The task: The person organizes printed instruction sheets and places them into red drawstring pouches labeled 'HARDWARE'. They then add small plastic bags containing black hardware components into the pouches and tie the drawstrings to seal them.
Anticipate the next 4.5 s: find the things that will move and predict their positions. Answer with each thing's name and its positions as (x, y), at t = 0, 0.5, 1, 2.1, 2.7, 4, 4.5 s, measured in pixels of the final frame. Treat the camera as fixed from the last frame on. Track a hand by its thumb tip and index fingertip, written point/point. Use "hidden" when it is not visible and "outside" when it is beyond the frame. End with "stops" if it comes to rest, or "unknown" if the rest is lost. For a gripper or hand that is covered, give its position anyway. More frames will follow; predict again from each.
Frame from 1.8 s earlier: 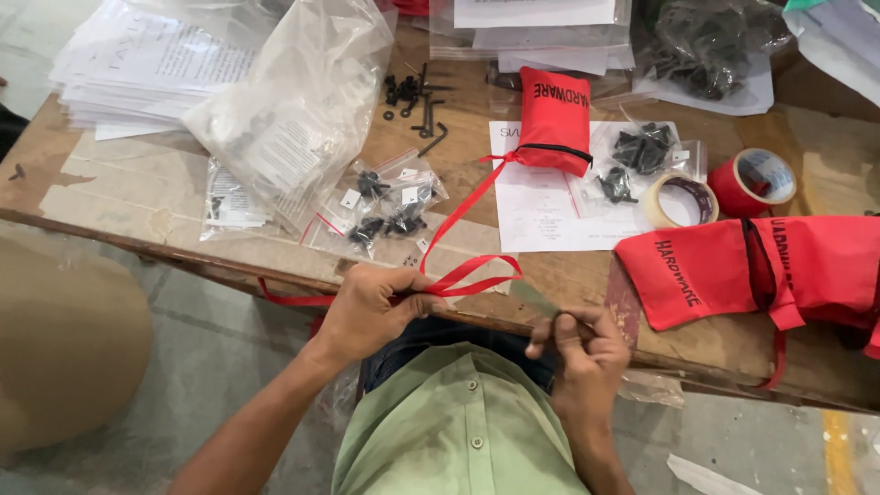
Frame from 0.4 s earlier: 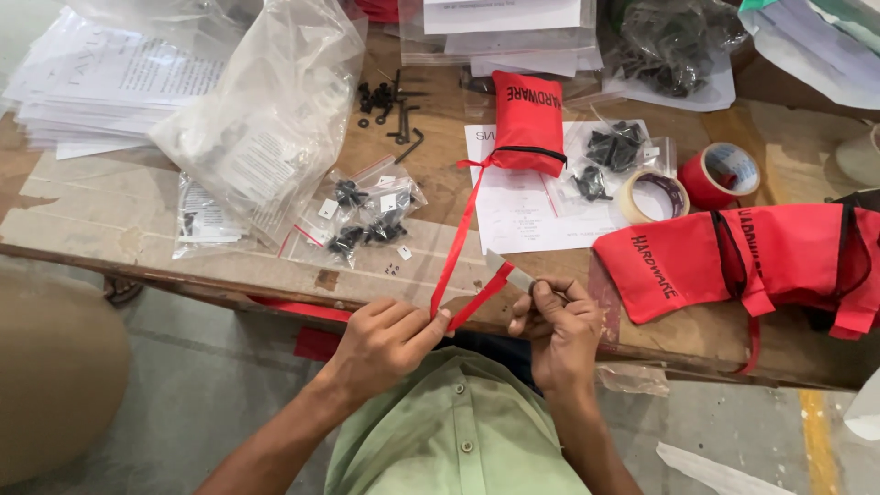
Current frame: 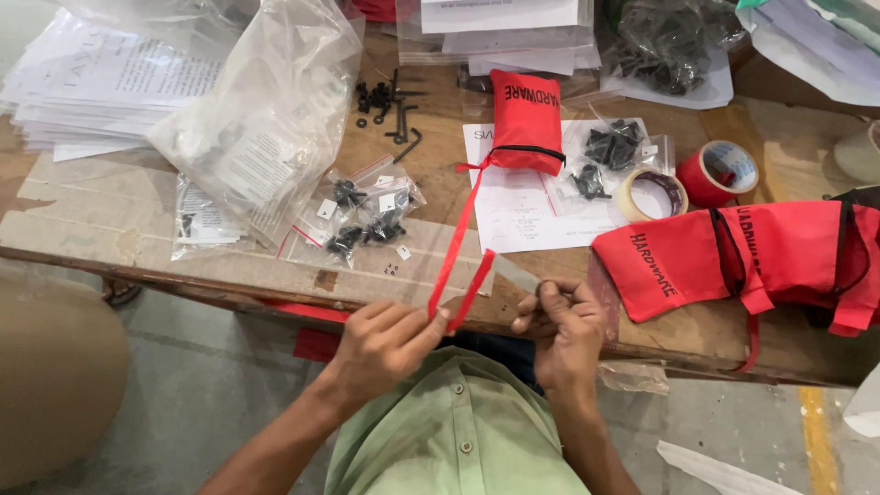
red ribbon: (439, 296) (449, 299) (457, 298) (451, 294) (439, 278) (484, 272) (474, 277)
metal cutting blade: (518, 276) (508, 277) (504, 272) (513, 279) (628, 276) (466, 338) hidden
left hand: (428, 329)/(444, 310) (440, 338)/(458, 313) (441, 348)/(470, 328) (450, 332)/(432, 337) (427, 314)/(421, 315) (475, 239)/(471, 233) (459, 289)/(451, 281)
right hand: (551, 285)/(545, 286) (537, 288)/(530, 289) (536, 284)/(529, 283) (545, 290)/(542, 288) (650, 297)/(651, 301) (490, 331)/(484, 325) (542, 310)/(534, 307)

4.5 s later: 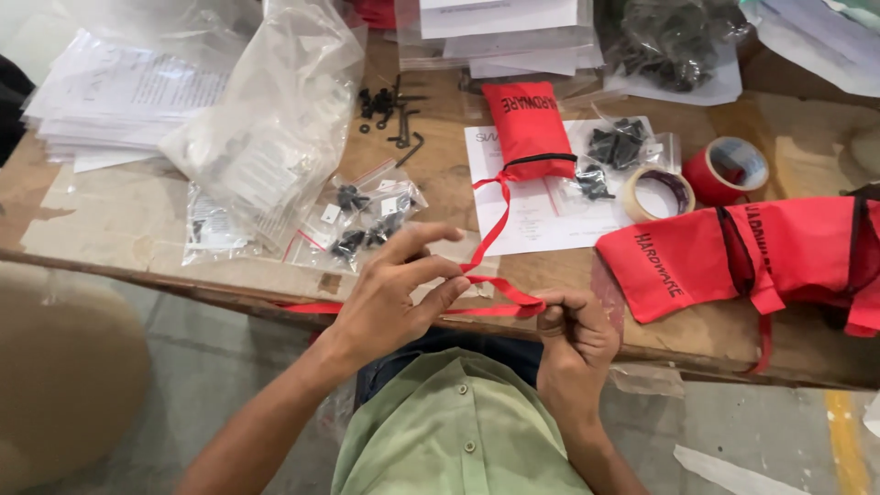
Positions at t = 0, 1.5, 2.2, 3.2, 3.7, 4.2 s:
red ribbon: (478, 272) (471, 252) (445, 263) (425, 233) (431, 237) (438, 240)
metal cutting blade: hidden (509, 294) (728, 290) hidden hidden hidden
left hand: (463, 284)/(456, 276) (466, 262)/(457, 273) (436, 293)/(426, 301) (445, 283)/(435, 285) unknown
right hand: (548, 305)/(540, 302) (539, 304)/(533, 301) (713, 317)/(730, 306) unknown

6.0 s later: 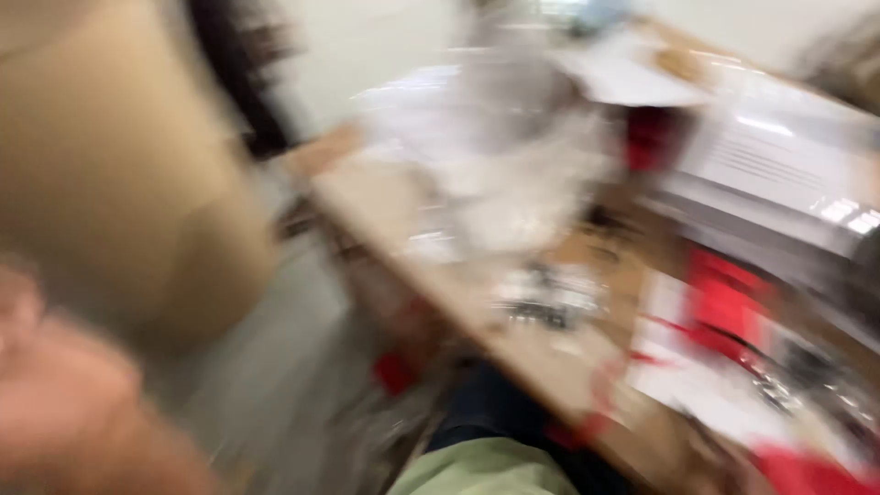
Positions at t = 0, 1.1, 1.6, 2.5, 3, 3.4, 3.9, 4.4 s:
red ribbon: (602, 392) (636, 383) (643, 384) (645, 378) (644, 378) (655, 384) stops
left hand: outside/(43, 320) (626, 427)/(640, 414) (624, 430)/(641, 418) (623, 426)/(632, 404) (630, 430)/(614, 423) (625, 358)/(629, 357) (614, 351)/(618, 336) (495, 343)/(535, 344)
right hand: (660, 469)/(665, 461) (740, 490)/(748, 489) (742, 489)/(750, 485) (734, 486)/(745, 483) (726, 484)/(738, 478) (733, 484)/(743, 478) (728, 478)/(737, 474) (730, 486)/(738, 481)

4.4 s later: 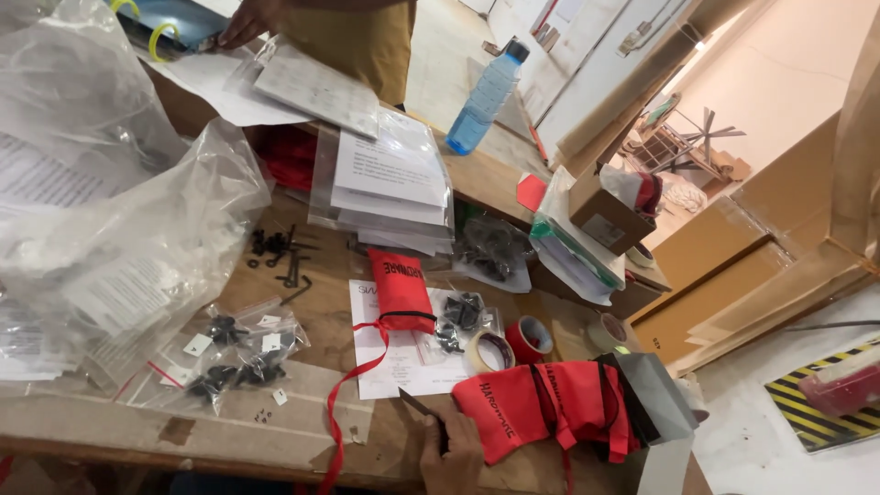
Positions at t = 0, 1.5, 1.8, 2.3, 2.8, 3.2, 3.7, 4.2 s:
filled red HARDWARE pouch: (401, 290) (401, 290) (401, 290) (401, 290) (401, 290) (401, 290) (414, 302) outside
red ribbon: (334, 395) (345, 380) (354, 379) (367, 377) (366, 411) (366, 411) (366, 411) (183, 296)
metal cutting blade: (417, 404) (412, 401) (422, 400) (421, 402) (427, 411) (434, 419) (442, 429) (450, 393)
left hand: (140, 464)/(204, 426) (377, 454)/(369, 426) (386, 450)/(377, 425) (386, 461)/(388, 410) (339, 377)/(343, 335) (435, 433)/(435, 381) (412, 313)/(410, 301) outside
right hand: (431, 418)/(434, 411) (427, 416)/(428, 406) (434, 416)/(437, 404) (436, 423)/(437, 401) (448, 433)/(450, 420) (464, 430)/(466, 417) (454, 451)/(454, 440) (471, 399)/(461, 395)

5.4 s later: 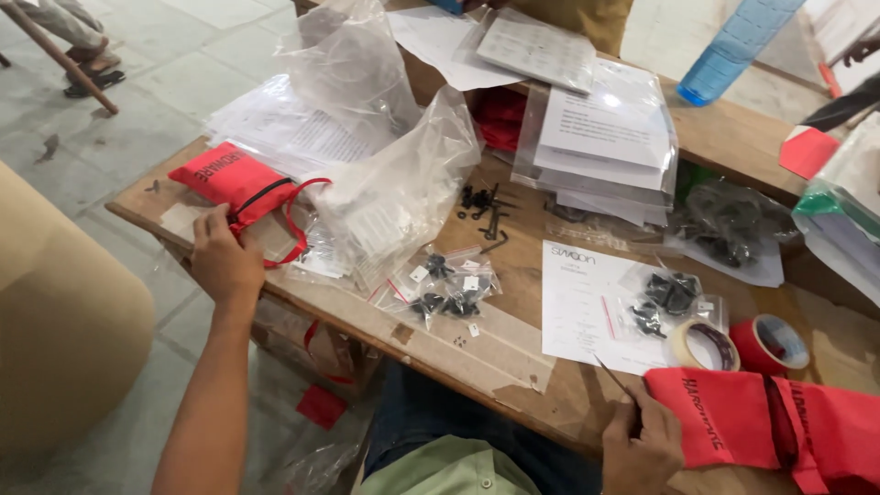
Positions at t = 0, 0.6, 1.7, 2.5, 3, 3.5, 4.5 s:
red ribbon: (294, 227) (294, 227) (294, 227) (294, 227) (294, 227) (294, 227) (185, 285)
left hand: (245, 228)/(226, 205) (238, 229)/(223, 208) (241, 227)/(231, 210) (233, 229)/(227, 212) (233, 229)/(227, 215) (231, 226)/(227, 213) (143, 330)/(139, 319)
right hand: (628, 395)/(633, 386) (625, 393)/(631, 383) (623, 406)/(626, 379) (619, 409)/(622, 385) (619, 408)/(623, 388) (622, 411)/(624, 389) (635, 431)/(630, 409)

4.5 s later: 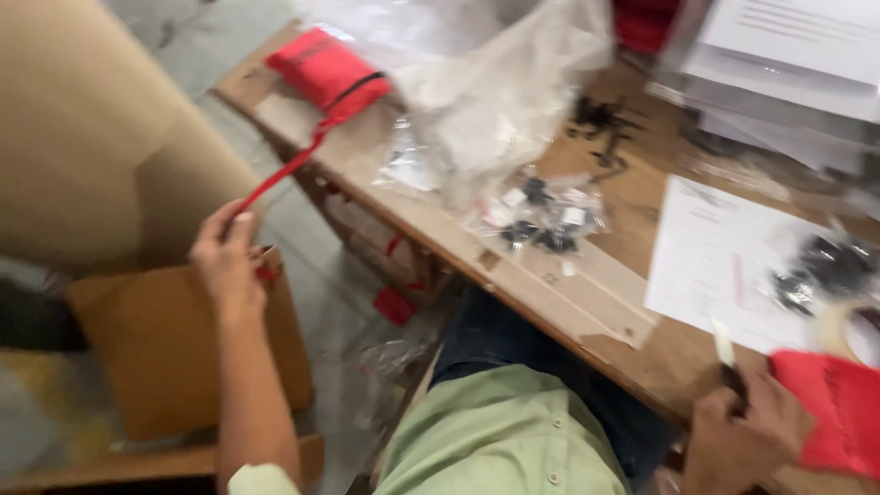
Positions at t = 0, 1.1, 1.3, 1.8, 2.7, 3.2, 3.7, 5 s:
red ribbon: (279, 176) (355, 157) stops
metal cutting blade: (725, 348) (719, 350) (716, 348) (729, 338) (764, 352) (763, 369) (763, 369) hidden
flat red HARDWARE pouch: (832, 410) (832, 410) (832, 410) (832, 410) (832, 410) (846, 411) outside (669, 312)
left hand: (247, 215)/(244, 205) (323, 235)/(312, 223) (431, 226)/(428, 208) (587, 252)/(597, 213) (586, 249)/(596, 214) (596, 252)/(607, 219) (584, 249)/(592, 214) (569, 231)/(566, 196)
right hand: (735, 397)/(734, 373) (728, 393)/(733, 372) (728, 388)/(735, 369) (742, 374)/(754, 354) (743, 380)/(787, 371) outside outside (726, 340)/(737, 351)

